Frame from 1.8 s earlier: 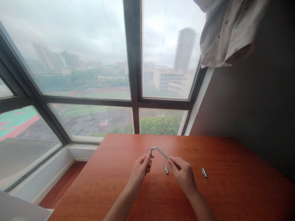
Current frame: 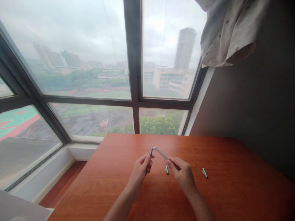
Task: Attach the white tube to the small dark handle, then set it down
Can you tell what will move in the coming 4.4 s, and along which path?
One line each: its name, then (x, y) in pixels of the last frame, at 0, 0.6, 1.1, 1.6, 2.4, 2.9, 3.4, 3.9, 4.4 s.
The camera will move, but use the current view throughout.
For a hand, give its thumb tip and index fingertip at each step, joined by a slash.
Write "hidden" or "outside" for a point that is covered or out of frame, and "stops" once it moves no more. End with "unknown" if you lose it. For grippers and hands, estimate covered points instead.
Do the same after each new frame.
right hand: (169, 161)/(166, 161) (170, 160)/(167, 161) (170, 160)/(167, 161) (169, 160)/(166, 161) (168, 160)/(166, 167) (168, 160)/(166, 168) (169, 160)/(167, 164) (168, 160)/(166, 167) (169, 160)/(167, 168)

